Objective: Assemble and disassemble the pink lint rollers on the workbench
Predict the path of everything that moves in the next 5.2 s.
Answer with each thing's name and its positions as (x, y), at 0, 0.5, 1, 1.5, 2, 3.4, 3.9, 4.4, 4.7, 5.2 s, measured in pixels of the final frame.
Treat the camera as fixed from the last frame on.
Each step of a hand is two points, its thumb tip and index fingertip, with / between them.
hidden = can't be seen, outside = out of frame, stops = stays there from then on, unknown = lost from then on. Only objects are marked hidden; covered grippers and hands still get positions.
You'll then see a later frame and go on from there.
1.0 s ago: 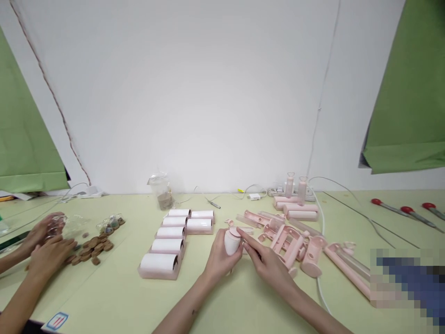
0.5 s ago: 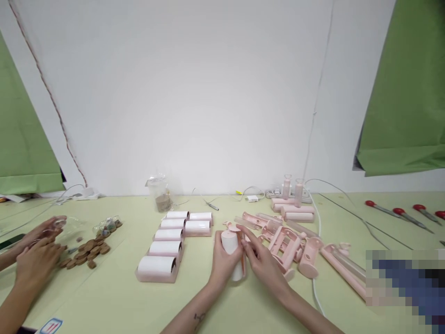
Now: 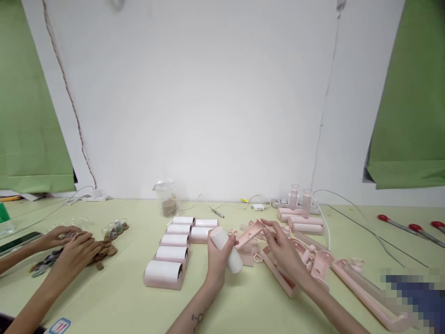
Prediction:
white lint roll: (227, 250) (218, 237) (228, 247) (224, 242) (243, 235) (239, 234) (232, 257) (206, 243) (206, 238) (201, 242)
pink roller frame: (250, 233) (257, 239) (259, 242) hidden hidden hidden hidden hidden hidden hidden
translucent roller cover: (245, 259) (245, 259) (245, 259) (245, 259) (245, 259) (245, 259) (236, 268) (210, 253) (212, 249) (201, 250)
thin metal pry tool: hidden hidden (249, 256) hidden hidden (273, 229) hidden hidden hidden hidden
white lint roll: (307, 227) (307, 227) (307, 227) (307, 227) (307, 227) (307, 227) (307, 227) (307, 227) (307, 227) (273, 231)
pink roller frame: (306, 221) (306, 221) (306, 221) (306, 221) (306, 221) (306, 221) (306, 221) (306, 221) (306, 221) (273, 223)
clear pink roller handle: (307, 203) (307, 203) (307, 203) (307, 203) (307, 203) (307, 203) (307, 203) (307, 203) (306, 200) (284, 212)
left hand: (234, 234)/(222, 231) (226, 239)/(220, 232) (235, 252)/(233, 243) (231, 248)/(229, 233) (249, 243)/(248, 227) (240, 243)/(242, 224) (237, 265)/(246, 250) (213, 248)/(214, 237) (216, 246)/(217, 226) (245, 254)/(239, 228)
right hand: (264, 227)/(259, 222) (264, 231)/(267, 238) (248, 256)/(247, 268) (262, 231)/(259, 235) (245, 233)/(246, 239) (261, 227)/(259, 233) unknown

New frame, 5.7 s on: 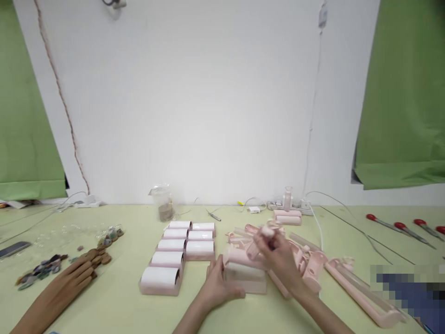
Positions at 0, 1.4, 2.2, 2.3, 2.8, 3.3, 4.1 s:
white lint roll: (245, 270) (222, 255) (217, 230) (223, 232) (224, 231) (217, 233) (236, 246)
pink roller frame: (246, 258) (232, 245) (226, 230) (233, 230) (232, 227) (226, 230) (247, 247)
clear pink roller handle: (259, 243) (252, 246) (244, 224) (250, 225) (246, 216) (241, 220) (264, 243)
left hand: (242, 297)/(230, 263) (239, 267)/(240, 257) (228, 234)/(227, 229) (235, 233)/(233, 229) (232, 225)/(230, 221) (227, 230)/(228, 227) (250, 244)/(251, 244)
right hand: (256, 235)/(259, 238) (268, 230)/(266, 244) (264, 225)/(263, 225) (266, 229)/(265, 223) (276, 232)/(278, 235) (273, 230)/(281, 234) (269, 234)/(281, 250)

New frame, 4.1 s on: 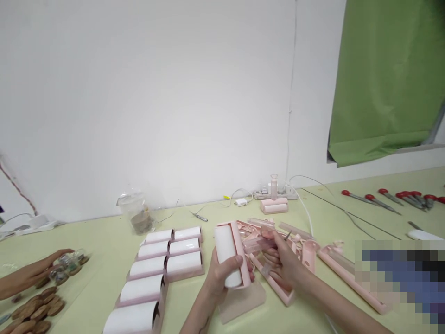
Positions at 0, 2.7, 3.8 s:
thin metal pry tool: (286, 238) (264, 232) hidden
white lint roll: (227, 256) (209, 272) (226, 234)
pink roller frame: (240, 253) (223, 263) (233, 222)
clear pink roller handle: (258, 244) (250, 229) hidden
left hand: (244, 256)/(245, 254) (221, 253)/(224, 249) (234, 237)/(231, 228)
right hand: (262, 233)/(277, 250) (260, 230)/(256, 227) (245, 229)/(234, 214)

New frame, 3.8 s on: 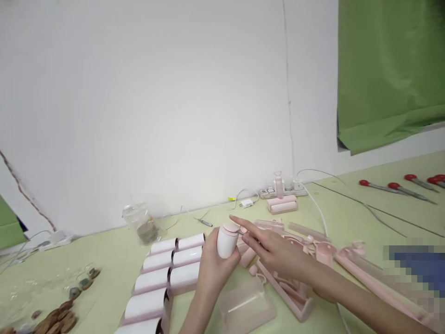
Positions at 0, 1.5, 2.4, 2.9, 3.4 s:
thin metal pry tool: hidden (251, 237) (245, 273) (251, 277) (254, 278)
white lint roll: (226, 243) (222, 244) (223, 268) (230, 276) (229, 276)
left hand: (234, 246)/(231, 237) (230, 244)/(224, 232) (233, 270)/(227, 245) (240, 280)/(236, 253) (237, 283)/(234, 254)
right hand: (244, 238)/(232, 221) (247, 237)/(251, 249) (252, 276)/(271, 301) (256, 281)/(264, 306) (259, 284)/(267, 307)

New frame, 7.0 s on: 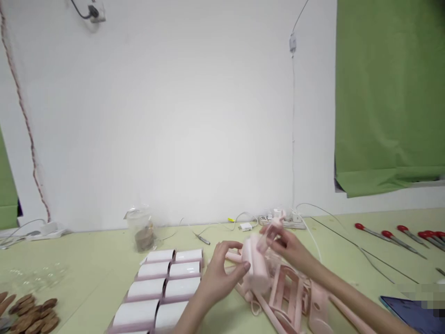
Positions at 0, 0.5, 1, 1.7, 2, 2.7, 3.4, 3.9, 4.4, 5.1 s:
thin metal pry tool: hidden hidden (288, 318) (280, 280) (277, 268) (298, 270) (327, 273) (286, 284) (251, 293) (261, 286)
white lint roll: (250, 264) outside outside outside outside (241, 308) (222, 332) (218, 300) (227, 290) (238, 282)
pink roller frame: (259, 264) (233, 326) (223, 310) (264, 332) (264, 320) (259, 315) (238, 326) (230, 296) (233, 273) (246, 268)
clear pink roller handle: (270, 236) (243, 281) (271, 328) (258, 299) (262, 293) (292, 290) (302, 277) hidden hidden hidden
left hand: (249, 271)/(243, 249) (251, 293)/(247, 293) outside outside/(247, 280) outside/(240, 279) (223, 273)/(252, 294) (233, 307)/outside (228, 276)/(222, 268) (233, 292)/(230, 275) (246, 284)/(238, 273)
right hand: (266, 238)/(263, 235) (273, 275)/(264, 269) (269, 310)/(290, 329) (259, 272)/(249, 255) (265, 276)/(259, 264) (283, 290)/(277, 281) (283, 258)/(283, 269) (242, 264)/(240, 262) (257, 304)/(252, 300) (261, 293)/(250, 270)

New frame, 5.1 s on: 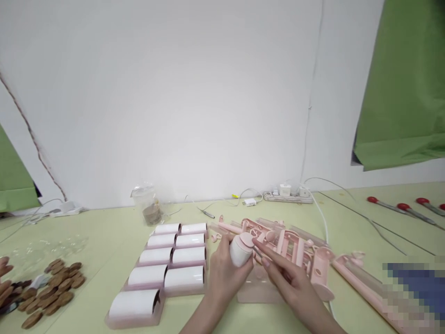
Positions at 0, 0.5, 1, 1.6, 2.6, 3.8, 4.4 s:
thin metal pry tool: (263, 256) (258, 237) (253, 223) (247, 231) (269, 268) (278, 277) (280, 290)
white lint roll: (240, 251) (248, 229) (235, 224) (231, 231) (238, 255) (245, 269) (240, 282)
pink roller frame: (248, 240) (259, 225) (249, 220) hidden (256, 245) stops
left hand: (248, 254)/(240, 244) (257, 230)/(245, 226) (246, 229)/(236, 223) (241, 234)/(231, 226) (242, 259)/(237, 241) (248, 274)/(244, 252) (242, 295)/(241, 268)
right hand: (263, 262)/(252, 242) (269, 243)/(265, 223) (248, 225)/(246, 218) (245, 233)/(241, 225) (273, 273)/(264, 270) (281, 279)/(284, 299) (279, 288)/(297, 319)

